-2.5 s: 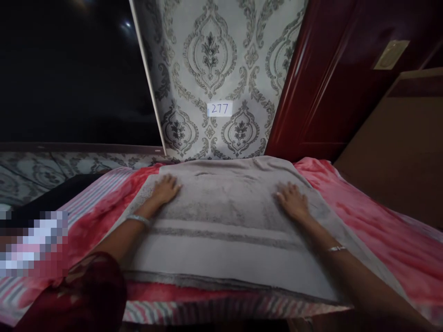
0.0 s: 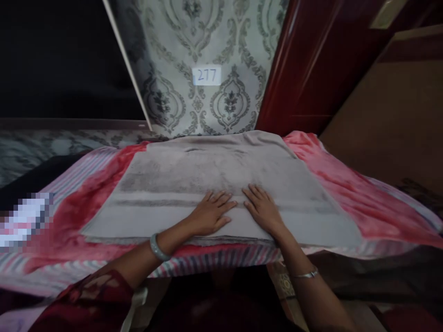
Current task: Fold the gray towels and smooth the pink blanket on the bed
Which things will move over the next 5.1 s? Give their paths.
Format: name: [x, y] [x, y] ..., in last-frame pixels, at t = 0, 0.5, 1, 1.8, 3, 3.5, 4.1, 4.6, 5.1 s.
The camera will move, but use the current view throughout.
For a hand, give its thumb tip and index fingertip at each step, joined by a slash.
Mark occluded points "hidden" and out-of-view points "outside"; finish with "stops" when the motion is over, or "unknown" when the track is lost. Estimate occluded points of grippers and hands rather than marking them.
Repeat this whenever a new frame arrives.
left hand: [230, 221]/[237, 204] [146, 200]/[145, 185] [176, 200]/[180, 185] [159, 175]/[156, 166] [196, 172]/[193, 162] [185, 169]/[186, 161] [191, 170]/[187, 160] stops
right hand: [245, 202]/[242, 191] [246, 204]/[242, 193] [244, 205]/[242, 194] [243, 205]/[241, 194] [243, 201]/[240, 191] [193, 180]/[189, 170] [213, 162]/[215, 154] [244, 166]/[244, 157] [281, 161]/[286, 157]

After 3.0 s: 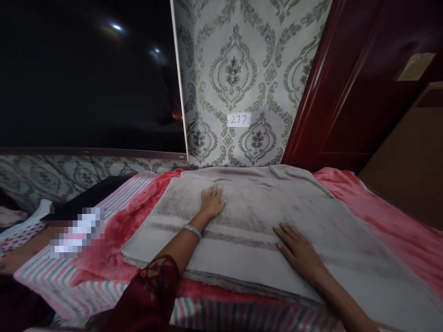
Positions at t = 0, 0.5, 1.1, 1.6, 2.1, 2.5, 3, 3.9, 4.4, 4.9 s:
left hand: [225, 200]/[222, 189] [215, 196]/[215, 188] [220, 197]/[216, 187] [221, 197]/[216, 186] [221, 195]/[216, 185] [222, 197]/[217, 187] [223, 202]/[227, 195] [169, 195]/[169, 190] [164, 194]/[168, 190] [155, 188]/[165, 193]
right hand: [276, 240]/[271, 227] [223, 208]/[219, 197] [242, 192]/[243, 184] [274, 199]/[273, 189] [317, 197]/[322, 193] [322, 198]/[327, 195] [253, 215]/[249, 204] [182, 206]/[180, 197] [205, 190]/[208, 181] [168, 207]/[165, 199]

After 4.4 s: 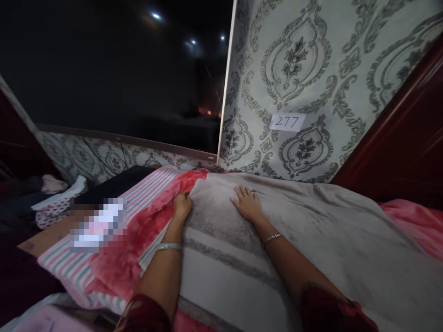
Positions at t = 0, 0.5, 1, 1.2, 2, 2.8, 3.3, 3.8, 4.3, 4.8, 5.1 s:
left hand: [188, 196]/[191, 191] [180, 187]/[188, 194] [182, 189]/[189, 196] [190, 193]/[192, 194] unknown
right hand: [233, 198]/[236, 188] [192, 213]/[189, 201] [213, 190]/[213, 182] [213, 192]/[215, 182] [260, 201]/[259, 193] [198, 232]/[195, 216] [190, 233]/[186, 216] [200, 213]/[197, 201] [222, 190]/[223, 183] [234, 230]/[230, 214] [255, 208]/[253, 197]

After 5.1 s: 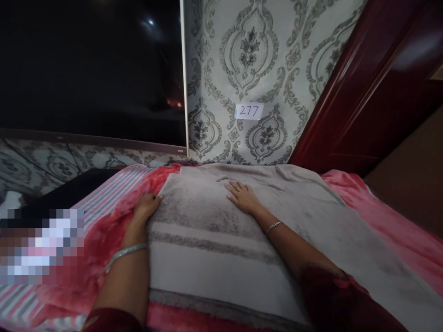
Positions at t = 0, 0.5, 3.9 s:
right hand: [227, 195]/[225, 185] [236, 203]/[233, 189] [377, 277]/[366, 253]

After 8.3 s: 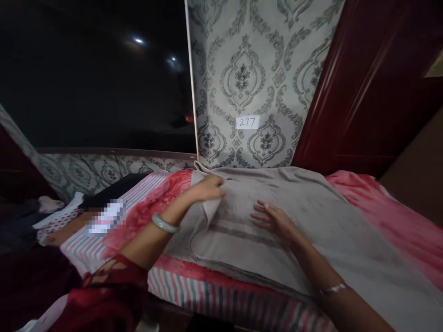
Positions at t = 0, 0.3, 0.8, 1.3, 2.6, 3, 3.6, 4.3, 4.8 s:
gray plush towel: [223, 226] [239, 217] [238, 224] [246, 224] [248, 228] [248, 227] [248, 228] [249, 224] [244, 217]
left hand: [230, 200]/[229, 201] [263, 237]/[263, 237] [220, 202]/[219, 198] [225, 209]/[220, 203] [229, 218]/[221, 200] [229, 218]/[222, 200] [229, 220]/[220, 199] [228, 222]/[230, 200] [218, 214]/[222, 190]
right hand: [264, 205]/[258, 202] [262, 208]/[256, 211] [260, 208]/[257, 197] [272, 215]/[268, 202] [273, 208]/[271, 205] [273, 193]/[273, 196] [265, 189]/[262, 182] [259, 193]/[255, 189] [260, 173]/[258, 170]

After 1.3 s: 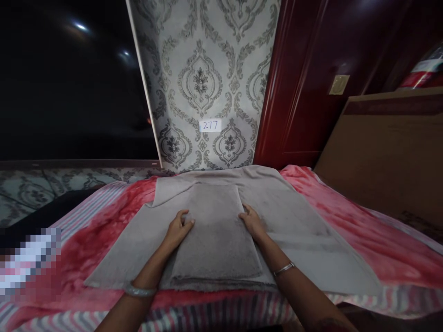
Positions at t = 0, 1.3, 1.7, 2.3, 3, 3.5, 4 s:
gray plush towel: [217, 231] [218, 234] [219, 233] [218, 234] [219, 229] [212, 224] [165, 234]
left hand: [193, 219]/[189, 212] [197, 229]/[189, 210] [197, 229]/[190, 210] [198, 231]/[188, 209] [196, 233]/[197, 209] [183, 228]/[187, 200] [131, 236]/[134, 226]
right hand: [240, 216]/[236, 204] [241, 208]/[238, 206] [240, 194]/[240, 197] [232, 191]/[229, 184] [227, 195]/[224, 192] [225, 177]/[224, 174] [180, 208]/[179, 199]

